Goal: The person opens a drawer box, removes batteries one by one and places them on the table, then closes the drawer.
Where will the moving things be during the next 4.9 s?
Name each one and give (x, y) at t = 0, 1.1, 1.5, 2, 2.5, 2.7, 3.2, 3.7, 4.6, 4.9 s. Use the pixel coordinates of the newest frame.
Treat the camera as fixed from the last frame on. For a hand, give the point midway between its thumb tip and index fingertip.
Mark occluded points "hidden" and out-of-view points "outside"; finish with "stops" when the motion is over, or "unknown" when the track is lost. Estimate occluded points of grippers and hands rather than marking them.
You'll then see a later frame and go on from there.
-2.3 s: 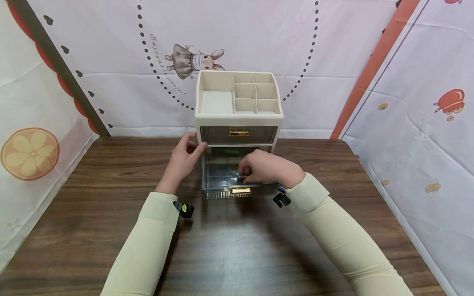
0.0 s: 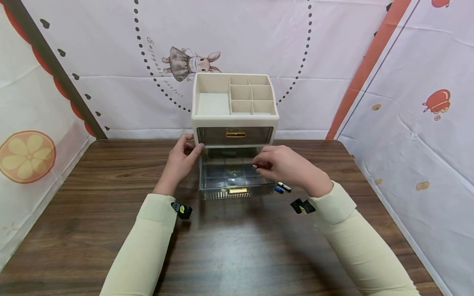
dark red battery: (257, 167) (278, 171) (282, 171) (287, 174) (290, 177) (291, 178) (291, 181) (293, 183) stops
right hand: (252, 168) (272, 173) (277, 173) (282, 175) (286, 178) (286, 179) (287, 181) (288, 183) stops

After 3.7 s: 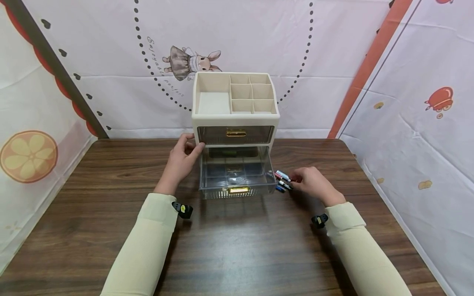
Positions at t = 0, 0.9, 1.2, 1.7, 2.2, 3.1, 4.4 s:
clear drawer with gold handle: (237, 176) (237, 176) (237, 176) (237, 176) (237, 176) (237, 175) (233, 155)
right hand: (289, 182) (289, 184) (290, 184) (289, 181) (283, 175) (242, 197) (233, 155)

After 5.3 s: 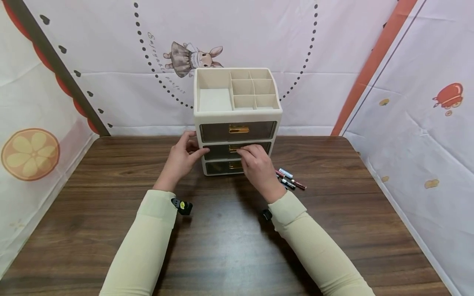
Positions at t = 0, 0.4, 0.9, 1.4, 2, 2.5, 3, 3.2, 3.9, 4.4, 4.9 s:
right hand: (237, 152) (235, 166) (229, 168) (228, 165) (226, 166) (228, 167) (228, 166) (228, 166) (228, 165) (226, 163) (227, 172)

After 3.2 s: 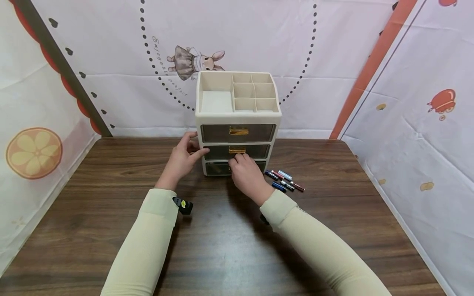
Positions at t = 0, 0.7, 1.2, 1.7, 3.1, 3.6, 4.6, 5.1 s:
clear drawer with gold handle: (236, 169) (235, 169) (235, 170) (236, 174) (237, 188) stops
right hand: (229, 166) (229, 166) (227, 164) (228, 172) (232, 196) (228, 199) (225, 192) (223, 194)

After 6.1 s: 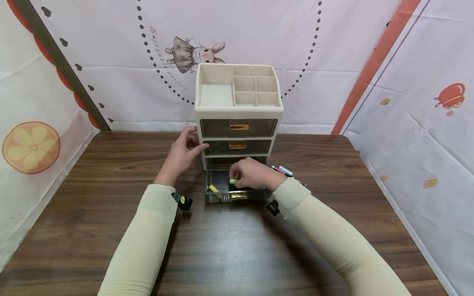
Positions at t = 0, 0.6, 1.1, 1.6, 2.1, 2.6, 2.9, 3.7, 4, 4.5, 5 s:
light green battery: (233, 181) (248, 176) (266, 176) (277, 182) (281, 189) (280, 192) stops
right hand: (229, 182) (242, 178) (261, 178) (273, 184) (277, 190) (276, 192) (276, 193) (272, 182) (260, 176) (243, 181) (236, 187)

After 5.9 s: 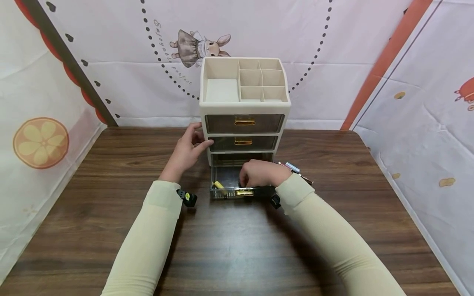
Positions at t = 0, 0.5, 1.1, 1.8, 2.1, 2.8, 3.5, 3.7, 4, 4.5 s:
black and green battery: hidden (246, 186) (247, 174) (262, 172) (273, 174) (293, 182) (299, 190) (299, 191) (300, 191) (303, 194)
right hand: (242, 187) (244, 184) (242, 176) (258, 174) (268, 176) (289, 184) (295, 192) (295, 191) (295, 189) (287, 182)

